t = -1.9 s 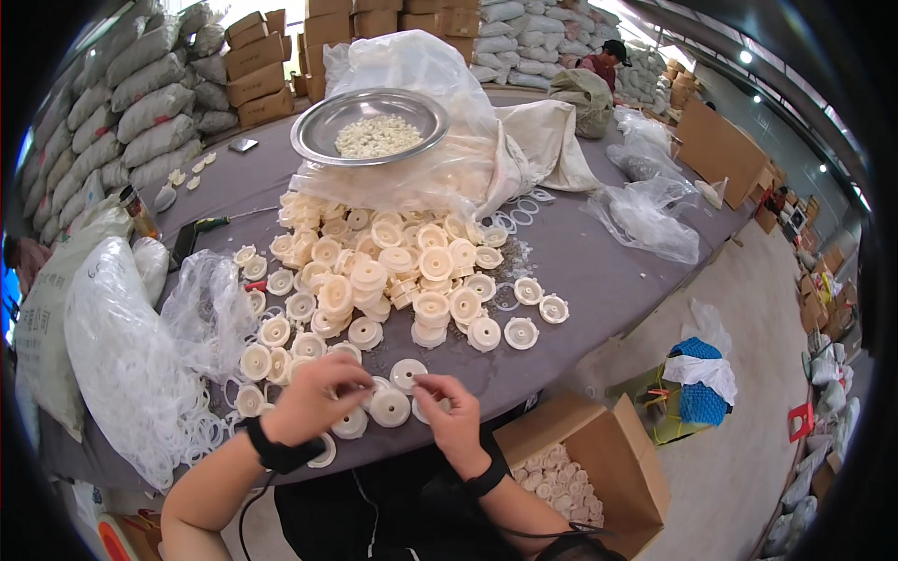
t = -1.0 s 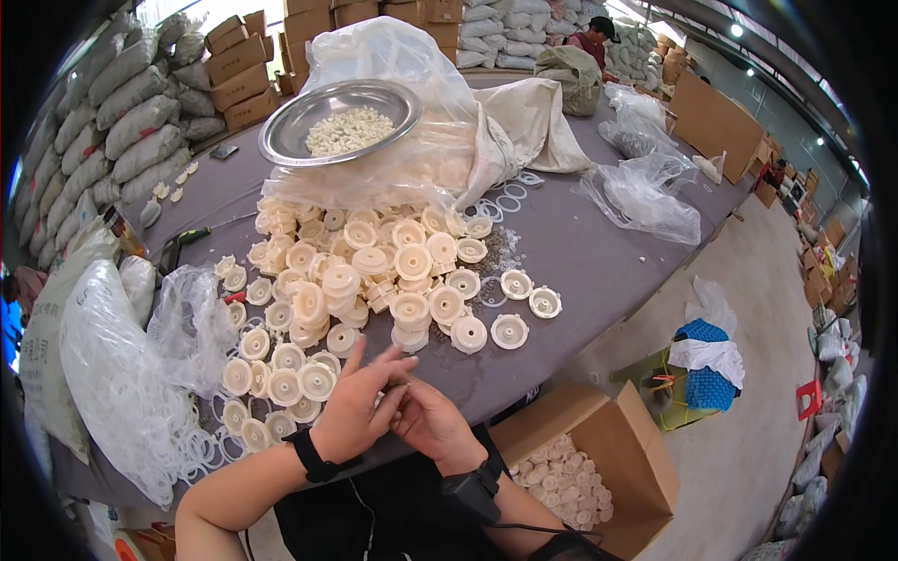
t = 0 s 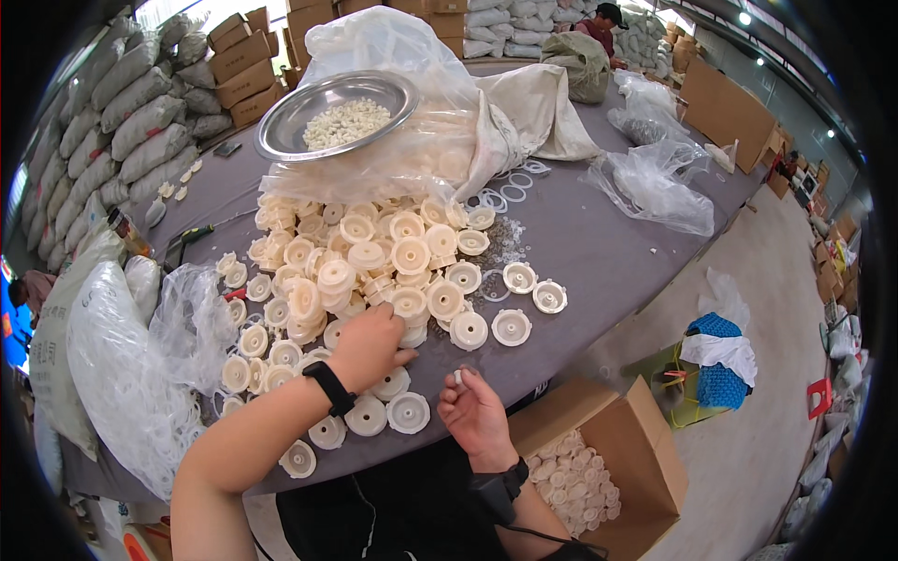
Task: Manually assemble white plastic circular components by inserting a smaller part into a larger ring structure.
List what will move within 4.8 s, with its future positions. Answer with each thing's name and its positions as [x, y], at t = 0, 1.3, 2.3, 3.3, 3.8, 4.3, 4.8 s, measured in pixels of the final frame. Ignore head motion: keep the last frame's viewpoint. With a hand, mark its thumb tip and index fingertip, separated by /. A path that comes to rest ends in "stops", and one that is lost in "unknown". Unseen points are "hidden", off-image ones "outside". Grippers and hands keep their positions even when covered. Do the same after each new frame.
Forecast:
small white plastic plug: [457, 376] [413, 368] [458, 371] [449, 373] [445, 373] [427, 357] [427, 364]
white round plastic cap: [408, 303] [380, 341] [426, 366] [444, 364] stops
white round plastic cap: hidden [399, 313] hidden hidden hidden [401, 345] hidden
left hand: [409, 355]/[394, 337] [366, 349]/[364, 346] [424, 352]/[424, 347] [387, 359]/[393, 351] [406, 357]/[408, 349] [397, 350]/[399, 338] [420, 364]/[432, 343]
right hand: [466, 372]/[459, 366] [420, 373]/[411, 358] [459, 377]/[463, 366] unknown

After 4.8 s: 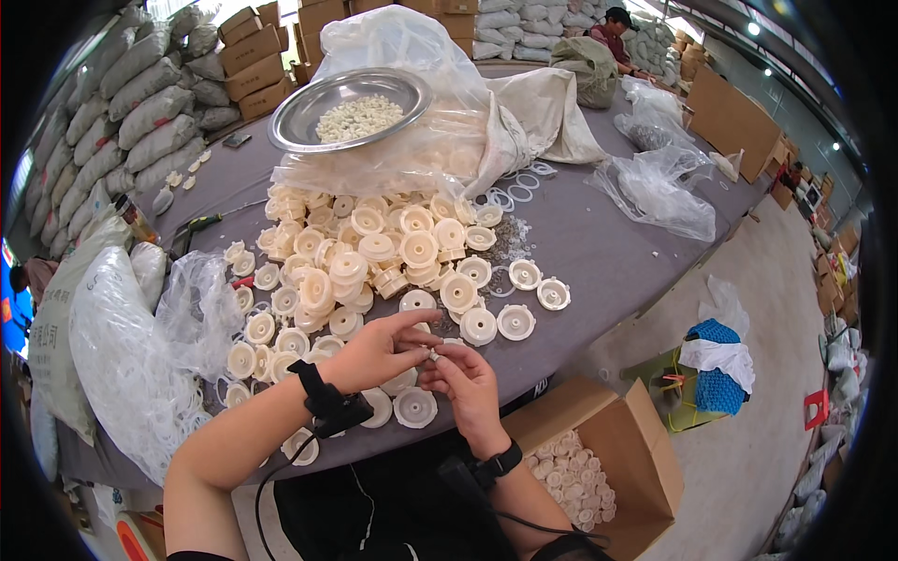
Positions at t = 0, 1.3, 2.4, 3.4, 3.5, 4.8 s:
white round plastic cap: hidden [426, 353] [471, 381] [460, 388] [460, 390] [376, 480]
left hand: [426, 354]/[439, 334] [419, 359]/[408, 348] [414, 323]/[420, 316] [434, 328]/[433, 322] [436, 338]/[435, 332] [370, 503]/[373, 466]
right hand: [440, 359]/[435, 350] [425, 375]/[427, 364] [472, 380]/[467, 365] [464, 384]/[464, 369] [459, 392]/[462, 375] [399, 473]/[389, 462]

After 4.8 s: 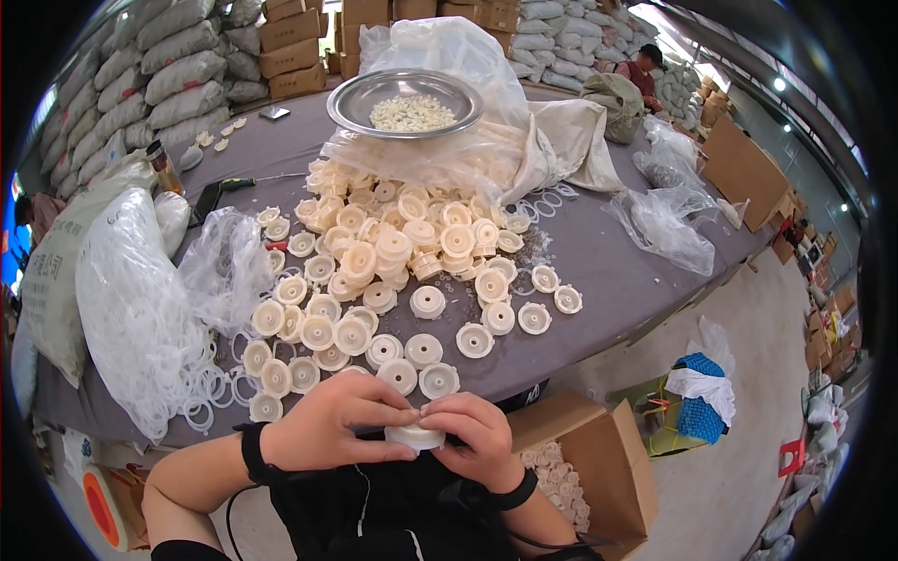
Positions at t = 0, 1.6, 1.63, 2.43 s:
left hand: [403, 460]/[413, 422] [447, 297]/[446, 297] [446, 296]/[445, 297] [391, 325]/[396, 320]
right hand: [428, 435]/[427, 420] [470, 368]/[477, 352] [470, 367]/[477, 352] [476, 354]/[480, 343]

